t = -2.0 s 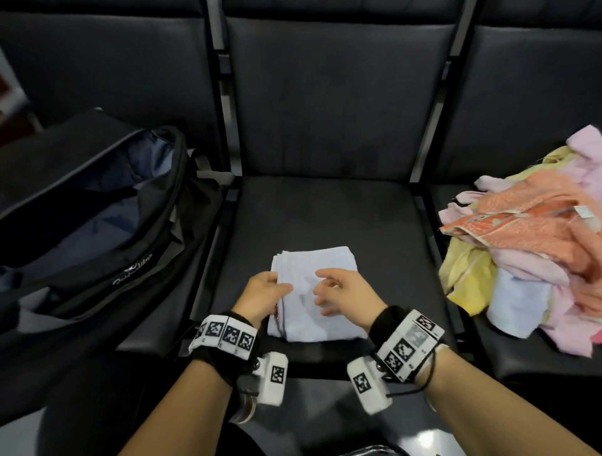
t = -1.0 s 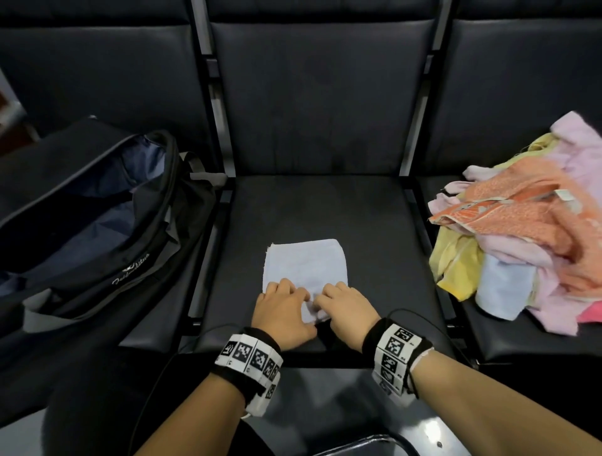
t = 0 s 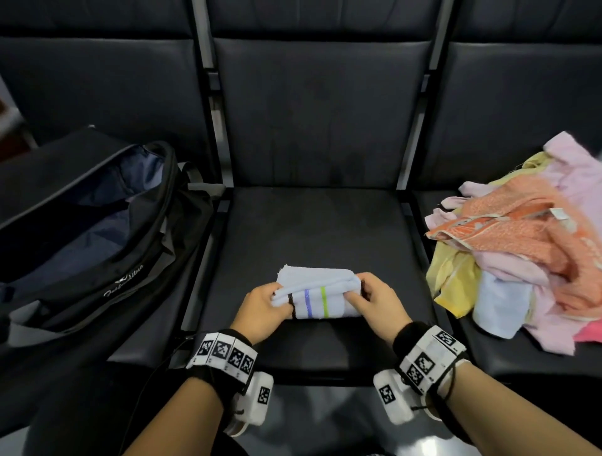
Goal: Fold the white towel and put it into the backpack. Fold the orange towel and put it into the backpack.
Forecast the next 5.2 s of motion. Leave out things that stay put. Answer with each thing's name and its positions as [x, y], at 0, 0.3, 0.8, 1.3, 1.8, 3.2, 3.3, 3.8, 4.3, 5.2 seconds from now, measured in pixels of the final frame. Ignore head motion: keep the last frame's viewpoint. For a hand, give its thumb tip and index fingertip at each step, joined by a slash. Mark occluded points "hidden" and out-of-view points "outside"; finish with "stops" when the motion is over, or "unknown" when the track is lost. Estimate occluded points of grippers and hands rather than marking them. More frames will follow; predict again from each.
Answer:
white striped towel: [318, 293] [319, 297] [316, 304] [289, 280] [150, 224] [124, 214] [131, 219] [118, 221] stops
orange towel: [522, 226] [522, 226] [522, 226] [522, 226] [522, 226] [522, 226] [522, 226] [522, 226] [566, 220] [569, 140]
left hand: [288, 309]/[286, 307] [291, 292]/[285, 299] [289, 295]/[277, 302] [301, 295]/[295, 249] [140, 206]/[144, 197] [118, 210]/[120, 217] [116, 201]/[111, 206] [329, 195]/[338, 192] [465, 245]/[473, 233] [489, 40]/[491, 66]
right hand: [347, 293]/[347, 286] [350, 285]/[351, 282] [343, 296]/[351, 296] [296, 268]/[284, 255] [157, 216]/[169, 191] [131, 220]/[129, 214] [132, 213]/[125, 204] [381, 213]/[371, 195] [493, 250]/[487, 243] [569, 130]/[564, 131]

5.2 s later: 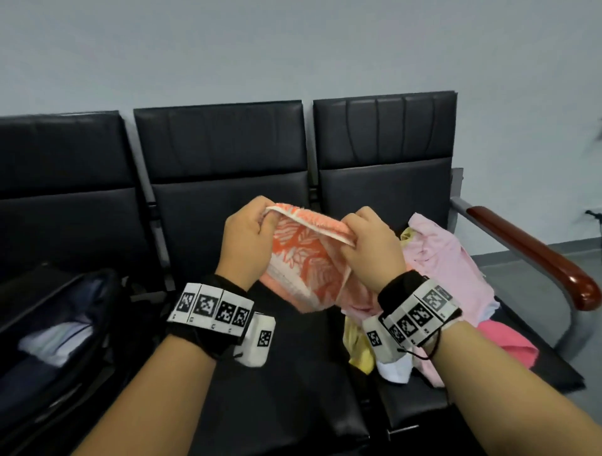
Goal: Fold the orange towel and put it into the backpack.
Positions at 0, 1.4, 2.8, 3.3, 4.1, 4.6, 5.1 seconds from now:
orange towel: [309, 256] [279, 351] [265, 369] [267, 381] [267, 381] [247, 358] [228, 349]
left hand: [273, 209]/[280, 220] [245, 334]/[249, 332] [216, 321]/[214, 297] [233, 336]/[235, 324] [232, 346]/[231, 328] [177, 313]/[183, 307] [116, 306]/[120, 298]
right hand: [338, 240]/[340, 239] [255, 314]/[237, 308] [266, 335]/[249, 326] [224, 349]/[242, 351] [230, 336]/[241, 348] [281, 386]/[298, 380] [301, 330]/[305, 335]

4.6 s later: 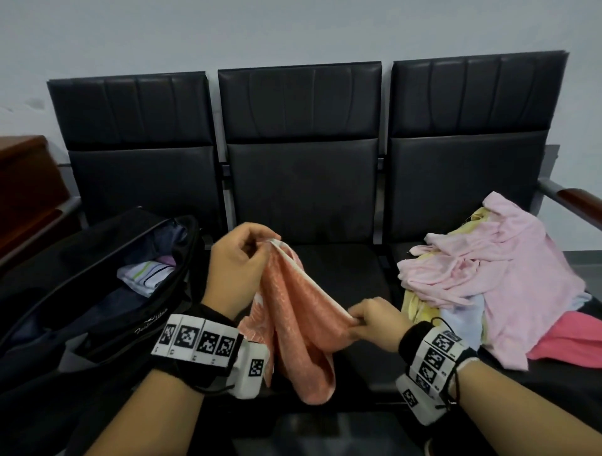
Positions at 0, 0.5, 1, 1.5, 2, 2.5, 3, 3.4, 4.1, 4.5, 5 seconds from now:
orange towel: [296, 320] [282, 308] [295, 294] [297, 286] [285, 292] [303, 246] [309, 360] [313, 350] [312, 352] [333, 337] [301, 340]
left hand: [267, 244]/[275, 237] [217, 230]/[222, 223] [194, 237]/[203, 228] [181, 231]/[193, 222] [191, 220]/[203, 214] [215, 271]/[225, 267] [218, 341]/[232, 341] [238, 317]/[248, 310] [245, 340]/[252, 339] [272, 337]/[277, 327] [283, 333]/[284, 328]
right hand: [348, 333]/[368, 329] [374, 282]/[376, 288] [383, 242]/[384, 241] [396, 221]/[394, 208] [374, 199]/[371, 201] [382, 273]/[386, 274] [386, 323]/[389, 328] [382, 307]/[383, 311] [363, 346]/[373, 346] [375, 309]/[379, 301] [303, 331]/[303, 313]

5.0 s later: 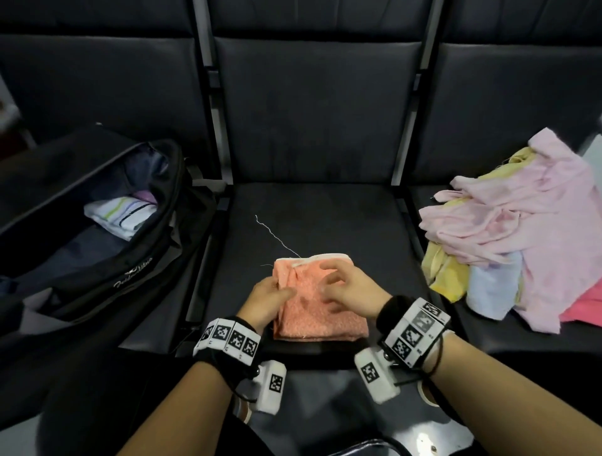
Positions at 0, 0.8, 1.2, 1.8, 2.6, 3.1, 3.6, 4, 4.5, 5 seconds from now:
orange towel: [315, 299] [317, 293] [316, 287] [318, 285] [328, 301] [327, 310] [326, 303] [245, 257] [99, 220] [79, 236]
left hand: [293, 289]/[294, 284] [306, 303]/[311, 299] [313, 330]/[311, 302] [290, 315]/[296, 307] [298, 291]/[289, 300] [295, 302]/[288, 307] [333, 314]/[334, 274] [241, 243]/[240, 233] [99, 224]/[102, 222] [85, 245]/[79, 244]
right hand: [320, 290]/[318, 269] [341, 344]/[318, 325] [343, 317]/[328, 307] [349, 310]/[344, 298] [353, 288]/[359, 266] [349, 297]/[357, 294] [325, 290]/[322, 268] [261, 251]/[266, 223] [122, 222]/[129, 202] [114, 246]/[102, 237]

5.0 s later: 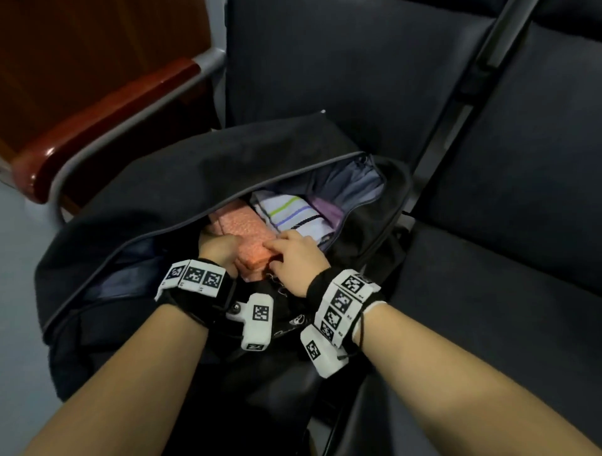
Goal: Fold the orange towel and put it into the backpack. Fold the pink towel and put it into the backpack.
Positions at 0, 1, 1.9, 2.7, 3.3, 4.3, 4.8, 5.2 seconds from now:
orange towel: [245, 235] [256, 244] stops
left hand: [242, 240]/[239, 240] [587, 358]/outside outside unknown
right hand: [274, 261]/[263, 242] outside outside outside outside outside outside outside

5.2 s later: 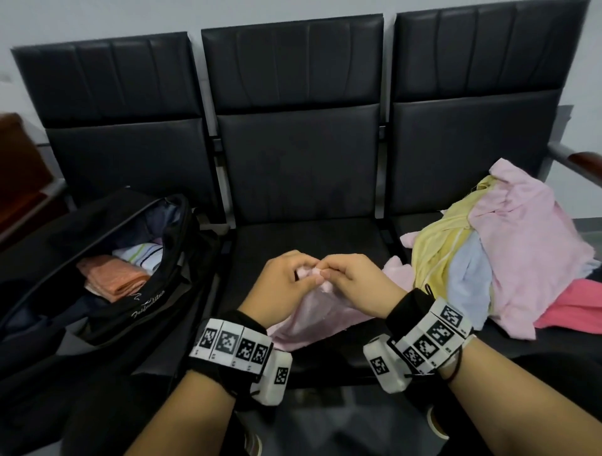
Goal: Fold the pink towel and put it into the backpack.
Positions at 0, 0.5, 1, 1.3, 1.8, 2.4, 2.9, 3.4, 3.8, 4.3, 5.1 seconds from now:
light pink towel: [318, 310] [295, 291] [297, 290] [300, 287] [305, 303] [298, 310] [273, 285] [260, 278] [258, 273] [283, 242] [291, 204]
left hand: [323, 275]/[327, 270] [245, 233]/[249, 237] [189, 209]/[195, 212] [269, 210]/[275, 212] [306, 249]/[306, 239] [299, 254]/[304, 244] [222, 214]/[232, 200] [178, 204]/[185, 190] [161, 200]/[169, 187] [138, 186]/[144, 171] [165, 163]/[171, 153]
right hand: [319, 272]/[314, 282] [347, 283]/[351, 289] [363, 265]/[355, 259] [333, 254]/[310, 242] [307, 254]/[312, 261] [304, 264]/[303, 270] [352, 312]/[363, 314] [361, 269]/[349, 262] [362, 251]/[367, 252] [400, 176]/[396, 169] [410, 127]/[405, 124]

